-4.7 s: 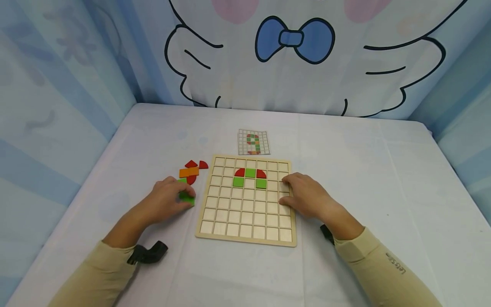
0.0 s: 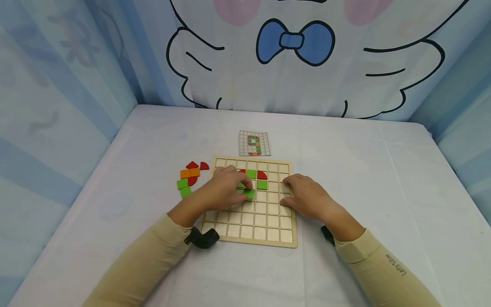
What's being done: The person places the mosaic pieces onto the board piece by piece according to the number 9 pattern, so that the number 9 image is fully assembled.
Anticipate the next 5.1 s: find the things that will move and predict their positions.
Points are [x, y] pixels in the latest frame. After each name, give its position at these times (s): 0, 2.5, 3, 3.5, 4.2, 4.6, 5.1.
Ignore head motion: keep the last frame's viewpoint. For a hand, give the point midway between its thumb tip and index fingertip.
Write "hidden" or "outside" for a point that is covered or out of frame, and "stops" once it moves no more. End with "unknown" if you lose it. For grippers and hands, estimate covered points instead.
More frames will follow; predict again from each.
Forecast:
green square tile: [249, 194] [260, 195] stops
left hand: [251, 195] [262, 195] [263, 196] [264, 196] [265, 196] stops

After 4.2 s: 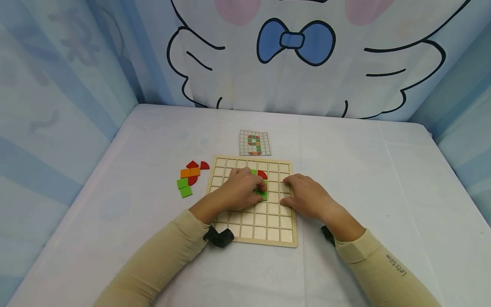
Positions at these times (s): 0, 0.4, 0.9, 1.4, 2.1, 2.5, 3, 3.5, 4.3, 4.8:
left hand: [265, 196] [266, 196] [268, 196] [267, 191] [251, 179] [231, 173] [216, 169] [206, 169] stops

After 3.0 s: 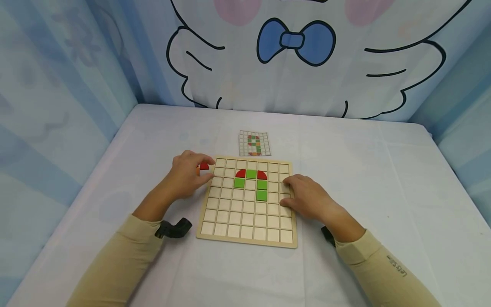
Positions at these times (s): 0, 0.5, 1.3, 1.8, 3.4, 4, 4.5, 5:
left hand: [215, 169] [205, 170] stops

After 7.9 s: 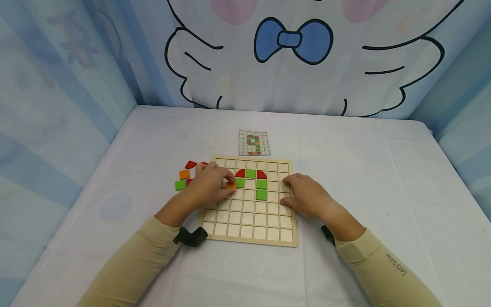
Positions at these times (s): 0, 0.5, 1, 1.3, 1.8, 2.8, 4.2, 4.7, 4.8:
orange square tile: [230, 187] [234, 188] [238, 190] [240, 191] [244, 192] [248, 193] stops
left hand: [236, 187] [240, 189] [243, 190] [245, 190] [249, 192] [253, 193] stops

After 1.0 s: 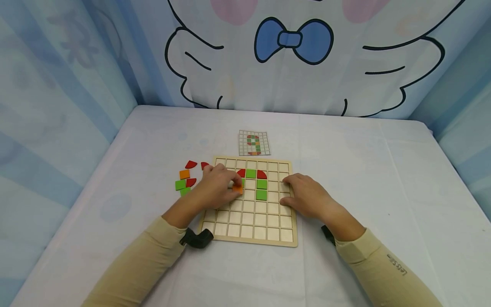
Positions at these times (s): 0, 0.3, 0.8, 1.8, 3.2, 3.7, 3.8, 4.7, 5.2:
orange square tile: [238, 190] [240, 191] [244, 192] [248, 193] stops
left hand: [243, 190] [246, 190] [249, 192] [253, 193] [255, 194] [255, 195] [255, 196] [258, 194] [243, 187]

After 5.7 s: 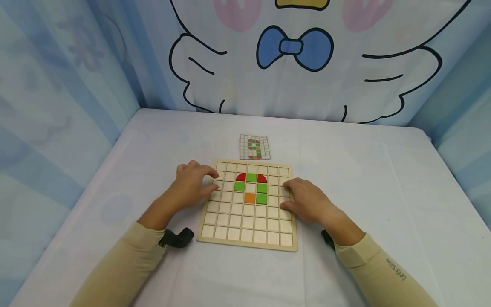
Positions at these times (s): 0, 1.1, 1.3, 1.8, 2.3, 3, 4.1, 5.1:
left hand: [220, 182] [210, 173] [210, 171] [212, 170] [208, 172] stops

